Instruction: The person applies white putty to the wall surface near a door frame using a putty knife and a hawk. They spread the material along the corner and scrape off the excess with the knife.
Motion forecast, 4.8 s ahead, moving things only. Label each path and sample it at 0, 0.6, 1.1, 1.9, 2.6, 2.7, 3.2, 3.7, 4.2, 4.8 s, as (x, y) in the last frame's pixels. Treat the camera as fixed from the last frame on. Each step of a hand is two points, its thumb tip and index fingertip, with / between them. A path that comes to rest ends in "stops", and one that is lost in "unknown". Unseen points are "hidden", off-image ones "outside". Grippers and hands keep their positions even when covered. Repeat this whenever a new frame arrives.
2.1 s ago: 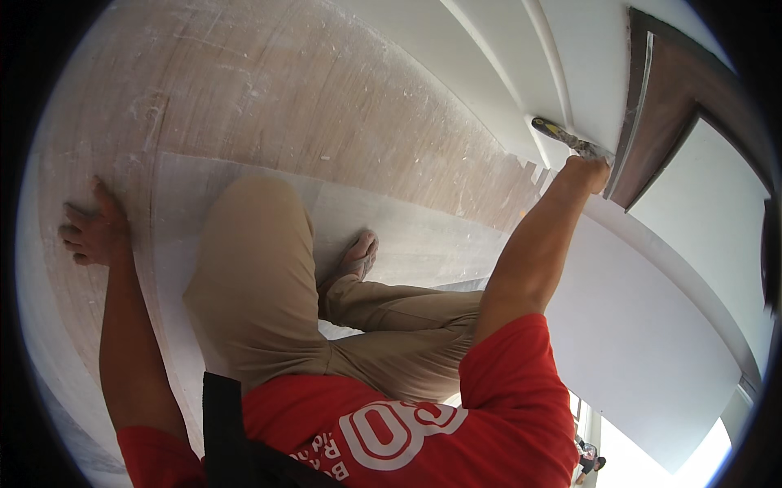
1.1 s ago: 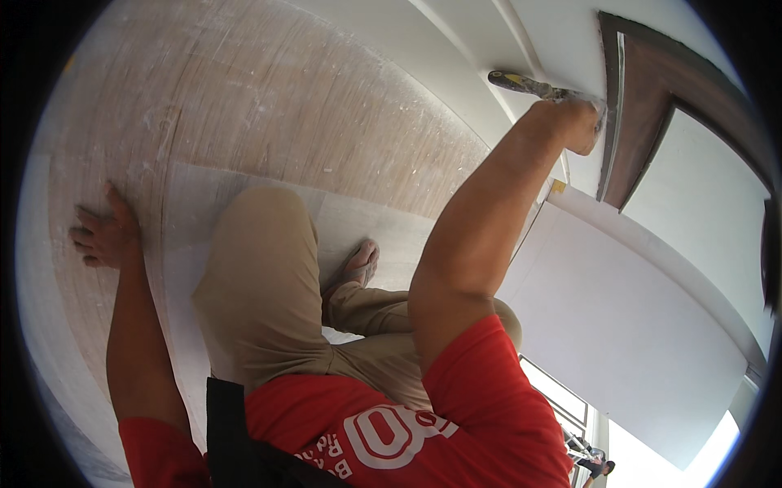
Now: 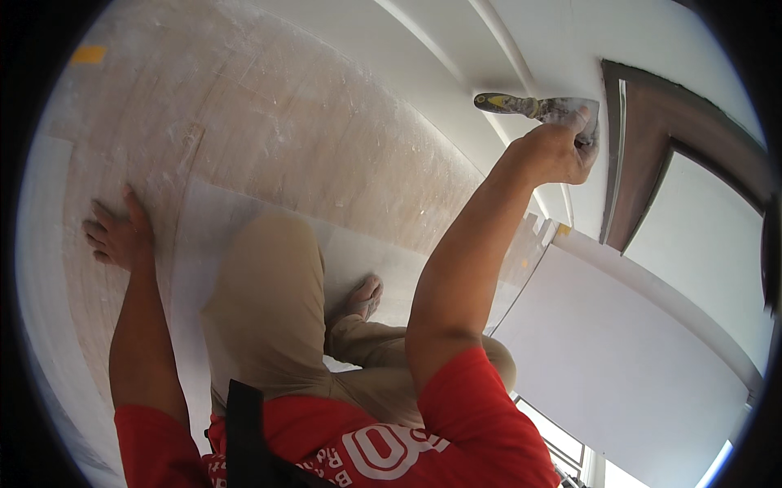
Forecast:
putty knife with black and yellow handle: (538, 109) (534, 81) (528, 77) (527, 78) (527, 97) (529, 83) (528, 78) (541, 107) (526, 75) (548, 138)
right hand: (588, 114)/(581, 116) (592, 71)/(576, 76) (591, 68)/(568, 81) (588, 67)/(567, 77) (589, 85)/(569, 93) (589, 73)/(570, 83) (596, 66)/(568, 75) (602, 103)/(584, 105) (592, 58)/(573, 69) (602, 137)/(589, 136)

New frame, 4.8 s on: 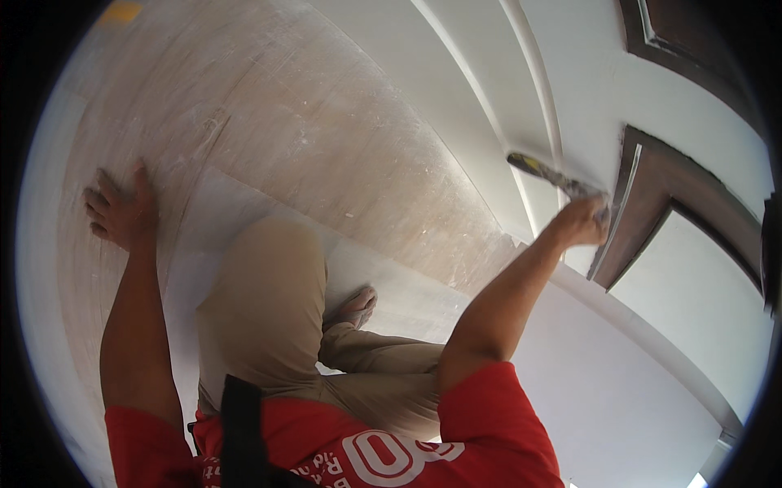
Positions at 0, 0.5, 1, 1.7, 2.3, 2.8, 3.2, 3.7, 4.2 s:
putty knife with black and yellow handle: (558, 181) (553, 124) (556, 172) (542, 162) (554, 148) (555, 157) (560, 159) (546, 195) (563, 164)
right hand: (608, 187)/(596, 183) (614, 128)/(599, 128) (609, 182)/(593, 179) (594, 168)/(575, 172) (610, 155)/(596, 159) (608, 166)/(595, 165) (609, 166)/(596, 166) (592, 206)/(577, 203) (612, 166)/(597, 167)

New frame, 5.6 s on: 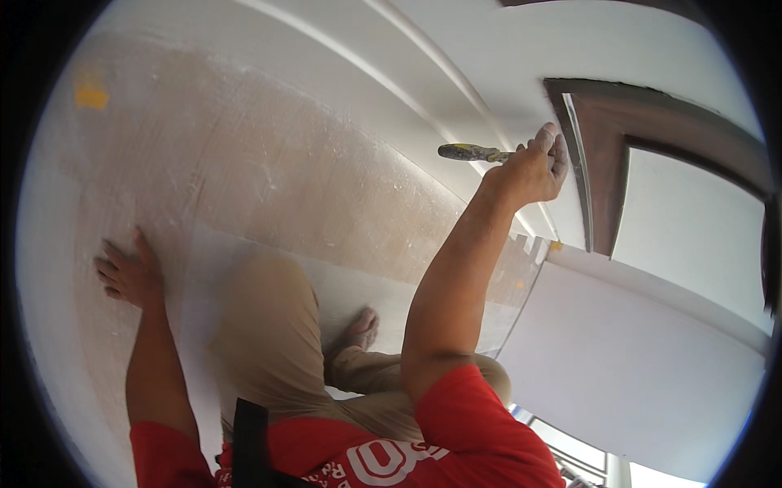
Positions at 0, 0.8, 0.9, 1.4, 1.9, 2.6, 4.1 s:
putty knife with black and yellow handle: (495, 155) (499, 150) (494, 158) (497, 160) (512, 177) (518, 183) (535, 188)
right hand: (550, 128)/(552, 136) (556, 144)/(550, 140) (552, 147)/(548, 144) (558, 153)/(555, 153) (562, 174)/(567, 176) (569, 177)/(566, 176) (571, 184)/(573, 178)

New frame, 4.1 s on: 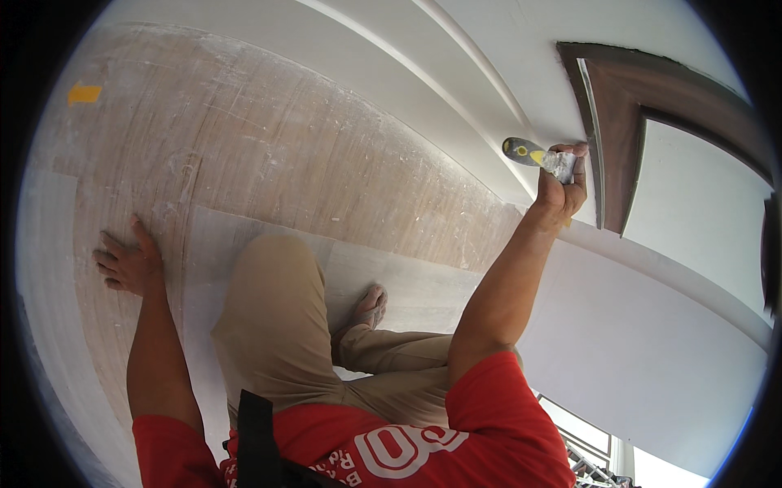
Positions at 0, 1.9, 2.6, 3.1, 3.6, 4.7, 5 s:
putty knife with black and yellow handle: (546, 159) (542, 151) (530, 131) (539, 140) (527, 125) (525, 129) (538, 144)
right hand: (584, 155)/(585, 150) (576, 159)/(574, 156) (569, 141)/(570, 133) (566, 152)/(570, 141) (560, 134)/(565, 128) (569, 132)/(566, 132) (566, 159)/(570, 149)

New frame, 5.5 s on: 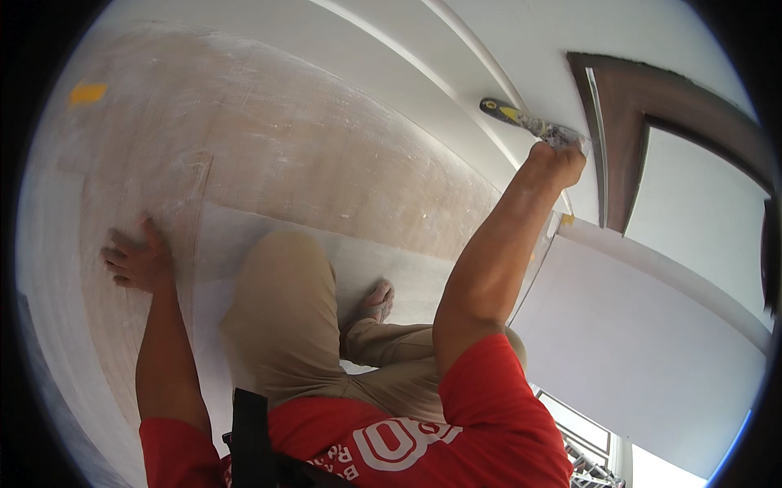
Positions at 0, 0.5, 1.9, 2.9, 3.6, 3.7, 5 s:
putty knife with black and yellow handle: (536, 127) (517, 102) (494, 67) (530, 148) (532, 166) (536, 164) (511, 124)
right hand: (568, 142)/(572, 135) (566, 106)/(562, 105) (551, 71)/(550, 68) (585, 143)/(582, 141) (580, 165)/(580, 167) (586, 163)/(585, 166) (577, 118)/(574, 115)

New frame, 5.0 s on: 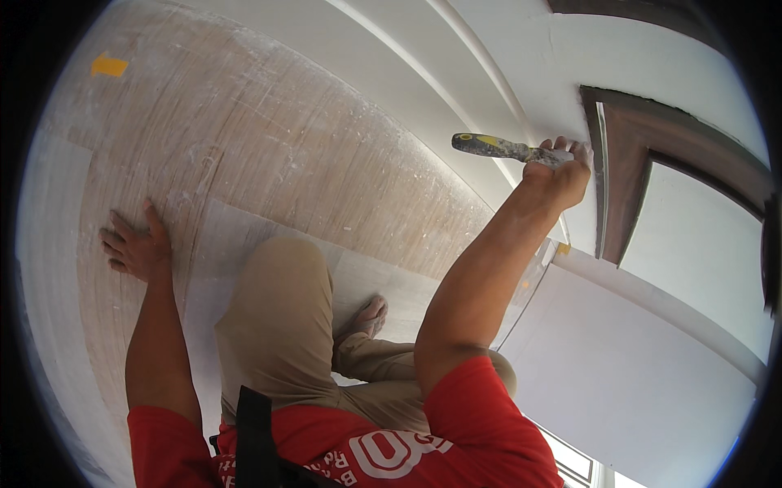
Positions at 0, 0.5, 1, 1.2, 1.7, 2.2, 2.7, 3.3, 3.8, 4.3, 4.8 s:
putty knife with black and yellow handle: (519, 151) (522, 158) (501, 143) (504, 148) (520, 147) (525, 132) (541, 139) (538, 150) (533, 137) (510, 91) (530, 137)
right hand: (583, 150)/(580, 146) (585, 148)/(580, 151) (573, 130)/(567, 127) (571, 141)/(568, 137) (582, 143)/(579, 143) (581, 134)/(582, 134) (589, 145)/(588, 139) (583, 154)/(578, 153) (580, 145)/(576, 146) (561, 108)/(563, 103) (578, 147)/(574, 148)

